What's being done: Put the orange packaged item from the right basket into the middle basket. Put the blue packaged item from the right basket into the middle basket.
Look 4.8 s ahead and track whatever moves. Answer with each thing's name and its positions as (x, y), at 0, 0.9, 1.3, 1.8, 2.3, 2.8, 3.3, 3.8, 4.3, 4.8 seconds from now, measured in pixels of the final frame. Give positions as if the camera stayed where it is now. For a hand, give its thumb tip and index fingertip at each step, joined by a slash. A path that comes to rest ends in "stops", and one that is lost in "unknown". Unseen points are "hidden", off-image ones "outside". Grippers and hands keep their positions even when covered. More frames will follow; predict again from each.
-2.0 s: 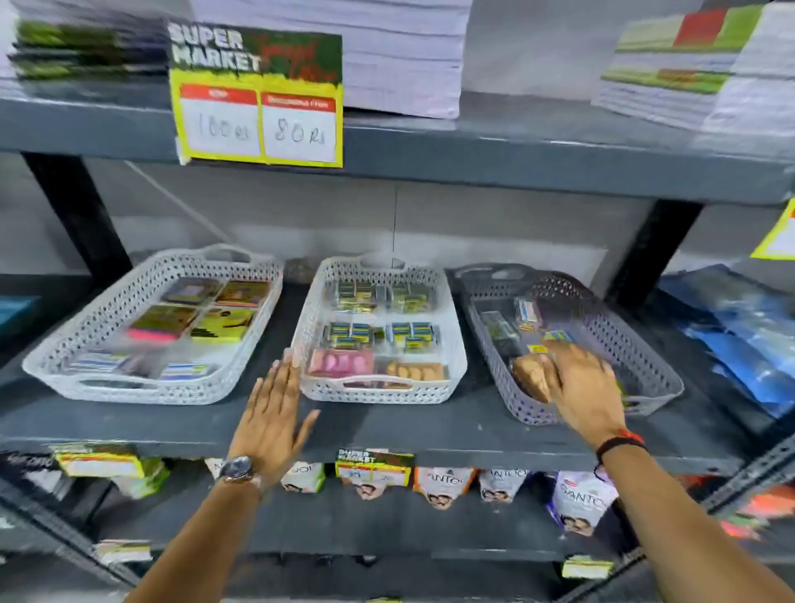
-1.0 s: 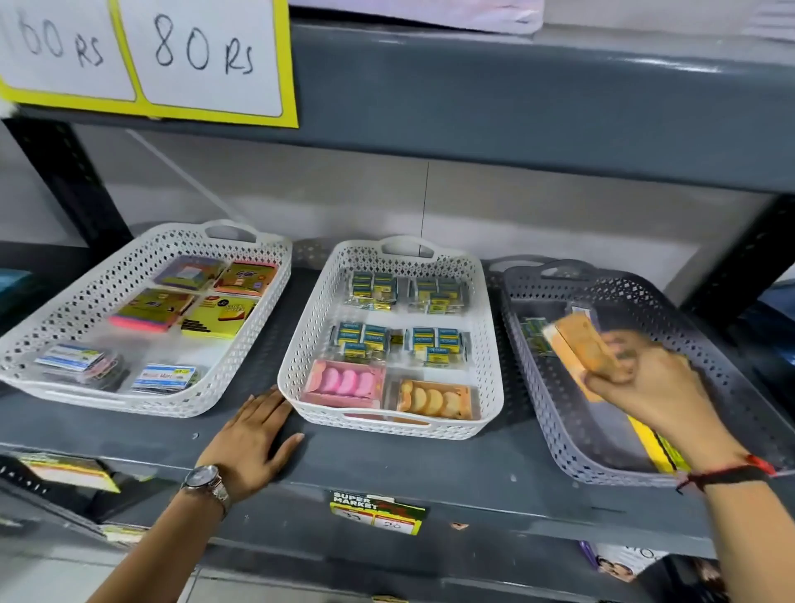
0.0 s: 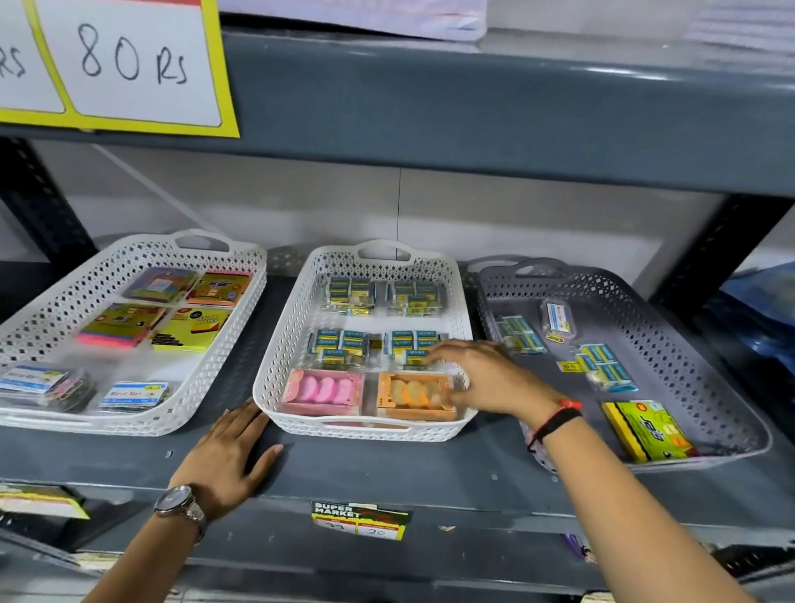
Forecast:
clear pack of blue items: (605, 367) (596, 358) (600, 349) (420, 332) (416, 341) stops
clear pack of blue items: (519, 334) (519, 334) (519, 334) (519, 334) (519, 334) (510, 328) (388, 299) (336, 339) stops
transparent labeled box of clips: (558, 320) (558, 320) (558, 320) (558, 320) (558, 320) (558, 320) (558, 320) (558, 320) (546, 307) (546, 311)
right hand: (429, 395)/(422, 358) (574, 377)/(601, 377) (584, 365)/(616, 373) (432, 347)/(425, 319) (503, 295)/(502, 303) (514, 337)/(518, 342) (385, 319)/(389, 285) (337, 365)/(336, 320) (535, 313)/(560, 298) (533, 315)/(564, 318)

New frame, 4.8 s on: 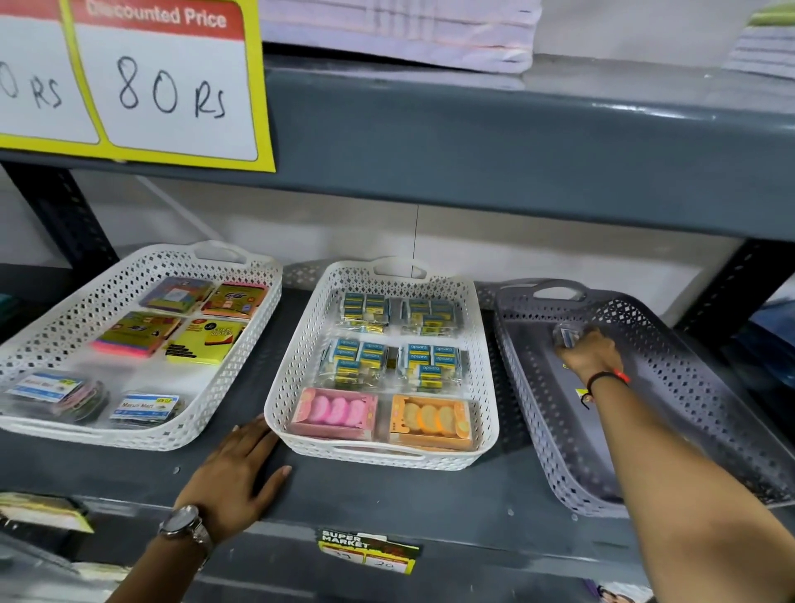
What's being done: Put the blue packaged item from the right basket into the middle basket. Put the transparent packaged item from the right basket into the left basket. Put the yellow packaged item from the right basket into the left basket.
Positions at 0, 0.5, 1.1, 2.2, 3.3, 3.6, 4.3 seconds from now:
transparent labeled box of clips: (566, 336) (375, 260) (145, 394) (144, 401) stops
yellow sticky note pack: (673, 468) (673, 468) (673, 468) (673, 468) (597, 375) (326, 293) (181, 334)
left hand: (289, 451)/(274, 440) (277, 459)/(269, 435) (172, 500)/(181, 468) (289, 499)/(285, 451) (275, 490)/(264, 458) (231, 486)/(226, 456) (221, 491)/(230, 453)
right hand: (553, 339)/(585, 344) (372, 282)/(390, 247) (150, 414)/(153, 371) (436, 301)/(437, 295) (573, 395)/(592, 383) (318, 338)/(328, 279) (186, 361)/(184, 311)

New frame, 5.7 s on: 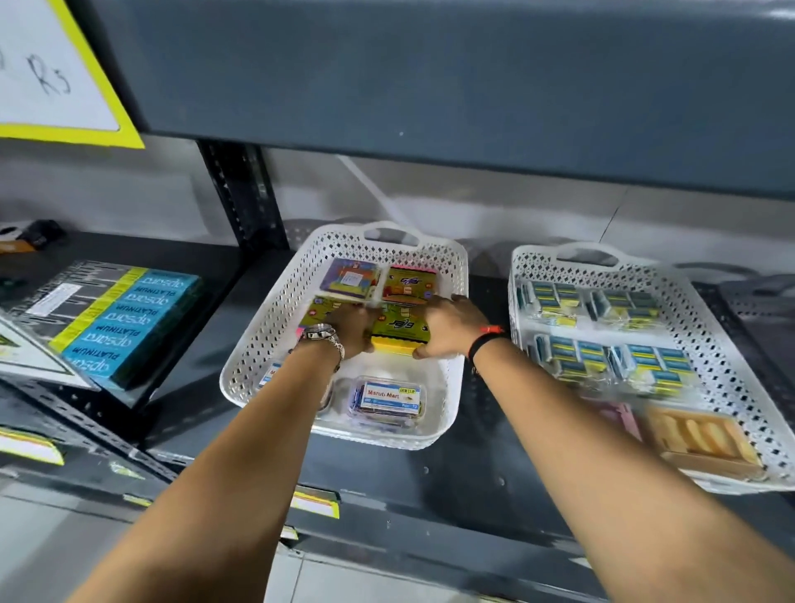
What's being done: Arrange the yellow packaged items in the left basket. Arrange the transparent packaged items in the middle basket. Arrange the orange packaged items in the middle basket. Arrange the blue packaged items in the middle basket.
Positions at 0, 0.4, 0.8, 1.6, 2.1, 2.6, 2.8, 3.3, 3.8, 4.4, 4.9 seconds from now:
orange eraser pack: (698, 436) (698, 436) (698, 436) (698, 436) (696, 435) (677, 433) (670, 432) (662, 431) stops
clear pack of blue items: (573, 358) (573, 358) (573, 358) (573, 358) (573, 358) (573, 358) (573, 358) (573, 358) (573, 358) (594, 356) (574, 359)
left hand: (372, 343)/(383, 312) (370, 344)/(381, 314) (386, 381)/(394, 359) (433, 367)/(449, 336) (672, 432)/(677, 382) (687, 461)/(678, 412) (674, 457)/(672, 411) (643, 383)/(642, 325) (639, 387)/(627, 335) (615, 372)/(606, 317) (550, 380)/(548, 327)
right hand: (410, 352)/(414, 314) (408, 352)/(413, 314) (401, 412)/(400, 375) (509, 358)/(501, 326) (743, 472)/(698, 402) (709, 468)/(672, 414) (706, 468)/(673, 414) (696, 404)/(664, 336) (683, 399)/(655, 338) (672, 373)/(649, 319) (606, 386)/(581, 332)

